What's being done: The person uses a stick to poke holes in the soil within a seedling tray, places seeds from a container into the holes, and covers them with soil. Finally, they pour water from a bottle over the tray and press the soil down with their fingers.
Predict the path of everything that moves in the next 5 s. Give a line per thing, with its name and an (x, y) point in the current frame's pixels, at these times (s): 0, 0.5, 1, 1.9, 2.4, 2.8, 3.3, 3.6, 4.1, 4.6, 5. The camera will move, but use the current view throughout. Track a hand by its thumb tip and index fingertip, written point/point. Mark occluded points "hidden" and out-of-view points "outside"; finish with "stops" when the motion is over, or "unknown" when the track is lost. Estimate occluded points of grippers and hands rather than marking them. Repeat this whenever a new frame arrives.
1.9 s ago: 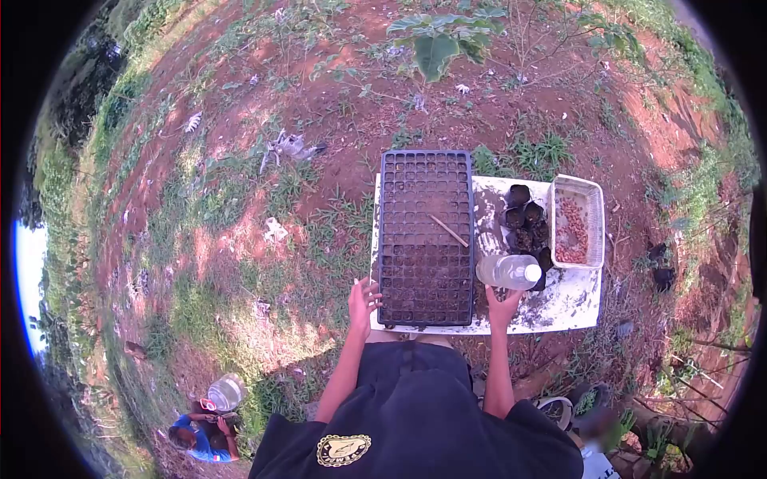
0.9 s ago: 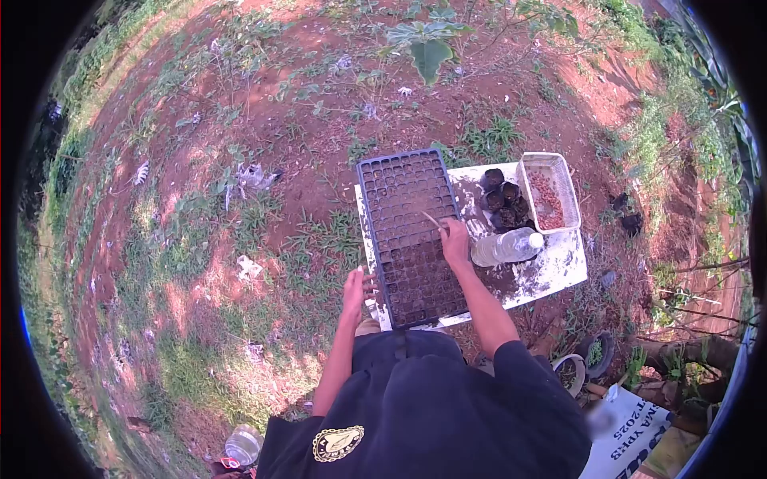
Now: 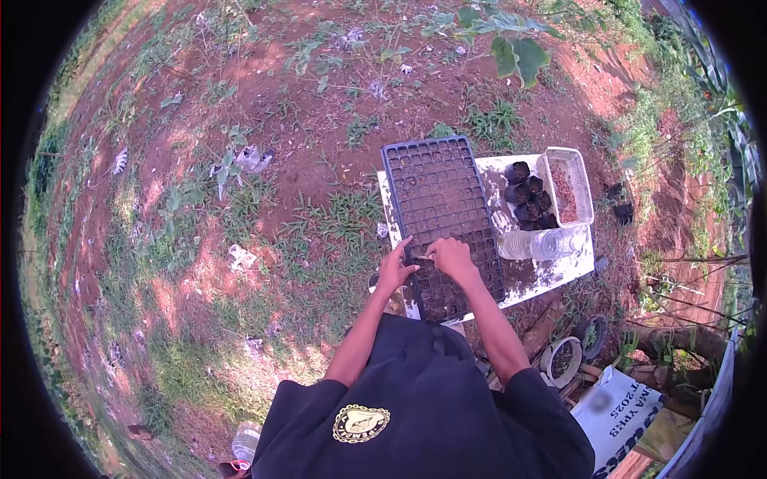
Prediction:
thin wooden stick: (427, 257) (425, 256) (425, 254) (424, 251) (423, 257) (422, 257) (422, 251) (421, 253) (426, 249) (421, 258) (453, 246)
right hand: (433, 256)/(430, 252) (426, 257)/(423, 253) (426, 256)/(423, 253) (428, 253)/(426, 250) (429, 256)/(425, 254) (429, 256)/(424, 255) (425, 253)/(423, 251) (424, 256)/(421, 254) (430, 254)/(429, 249) (424, 258)/(422, 257) (454, 248)/(447, 243)

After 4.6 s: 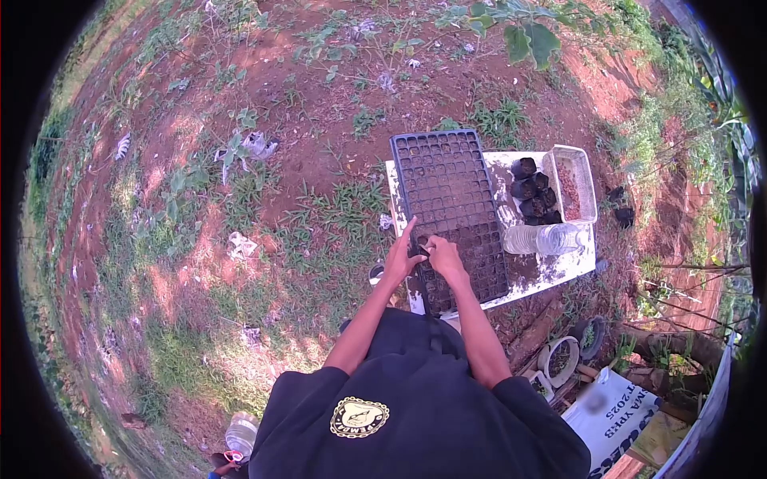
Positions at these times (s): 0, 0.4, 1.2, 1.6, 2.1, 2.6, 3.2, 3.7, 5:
thin wooden stick: (427, 248) (459, 237) (429, 238) (431, 232) (424, 230) stops
left hand: (424, 261)/(413, 218) (423, 262)/(413, 218) (426, 278)/(399, 241) (437, 291)/(409, 259) stops
right hand: (430, 247)/(429, 247) (462, 238)/(455, 233) (430, 239)/(428, 234) (432, 236)/(432, 232) (424, 234)/(424, 225) stops

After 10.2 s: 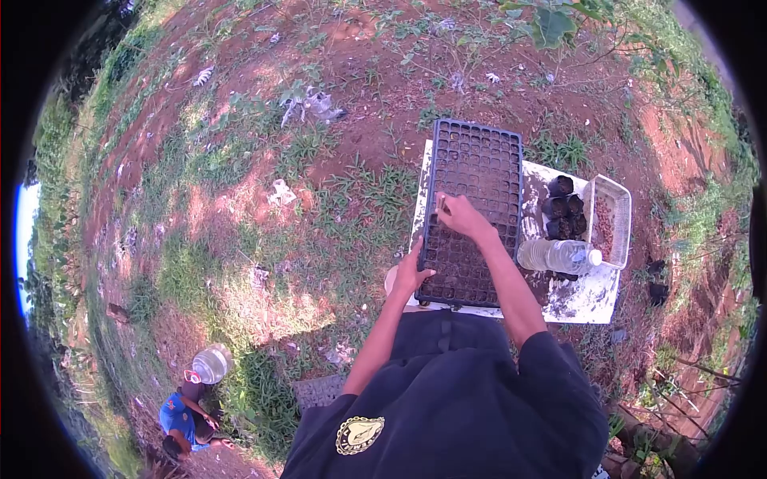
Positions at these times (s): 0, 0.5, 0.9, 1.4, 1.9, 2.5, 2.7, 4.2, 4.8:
thin wooden stick: (440, 204) (441, 200) (441, 200) (437, 203) (443, 201) (438, 201) (443, 201) (478, 240) (474, 252)
left hand: (432, 274)/(419, 236) (433, 274)/(418, 237) (433, 274)/(418, 237) (434, 274)/(419, 235) (433, 273)/(419, 236) (433, 273)/(420, 237) (433, 274)/(420, 237) (436, 272)/(435, 248) (477, 292)/(474, 289)
right hand: (438, 209)/(440, 203) (437, 208)/(442, 201) (438, 208)/(441, 203) (434, 206)/(439, 202) (438, 207)/(443, 204) (436, 206)/(440, 203) (439, 207)/(443, 204) (471, 273)/(471, 250) (497, 290)/(499, 291)

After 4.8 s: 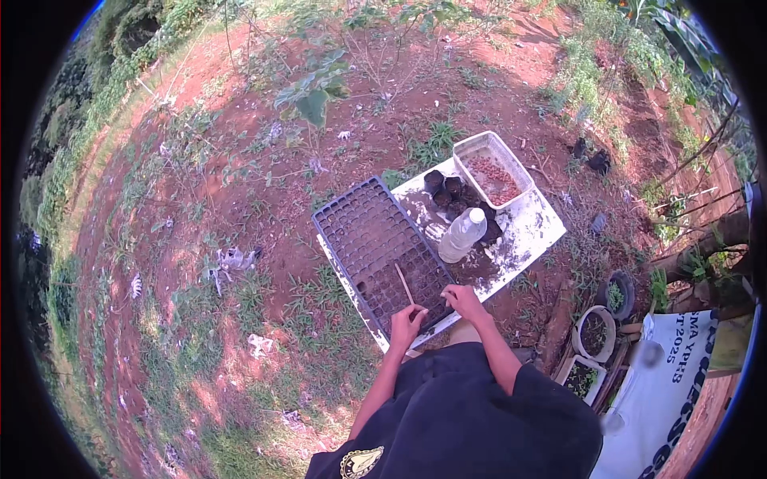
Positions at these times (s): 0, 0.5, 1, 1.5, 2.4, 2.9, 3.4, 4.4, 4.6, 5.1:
small reddish seed: hidden hidden hidden hidden (495, 190) (517, 199) (521, 192) (459, 214) (436, 221) (396, 263)
left hand: (425, 311)/(422, 310) (485, 281)/(483, 281) (511, 236)/(507, 236) (503, 218)/(499, 213) (503, 211)/(499, 201) (519, 199)/(513, 196) (521, 191)/(515, 188) (455, 216)/(453, 214) (433, 227)/(433, 224) (393, 263)/(394, 262)
right hand: (442, 296)/(445, 295) (500, 258)/(501, 256) (526, 222)/(525, 218) (501, 196)/(499, 193) (495, 190)/(497, 189) (518, 202)/(514, 201) (518, 196)/(515, 192) (466, 218)/(464, 212) (446, 226)/(443, 220) (399, 264)/(400, 260)

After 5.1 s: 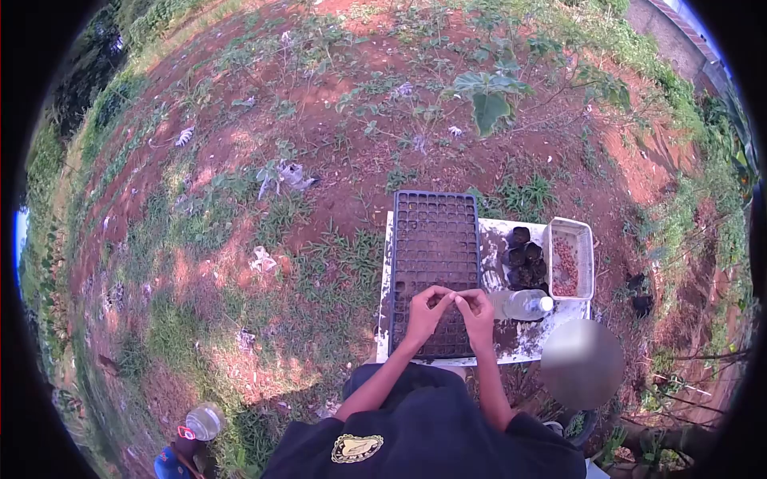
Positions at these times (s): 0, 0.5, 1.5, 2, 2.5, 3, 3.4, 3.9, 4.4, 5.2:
small reddish seed: (454, 296) (420, 289) hidden hidden hidden hidden hidden hidden hidden hidden
left hand: (452, 295)/(453, 294) (393, 288)/(388, 282) (403, 310)/(390, 286) (401, 309)/(388, 285) (402, 309)/(388, 286) (400, 310)/(386, 286) (396, 299)/(385, 276) (398, 293)/(397, 268) stops
right hand: (457, 299)/(460, 295) (421, 290)/(421, 288) (402, 281)/(405, 281) (405, 285)/(406, 285) (404, 291)/(403, 282) (404, 290)/(403, 281) (406, 291)/(405, 283) (411, 292)/(416, 272) (411, 291)/(409, 274) (410, 286)/(405, 270)

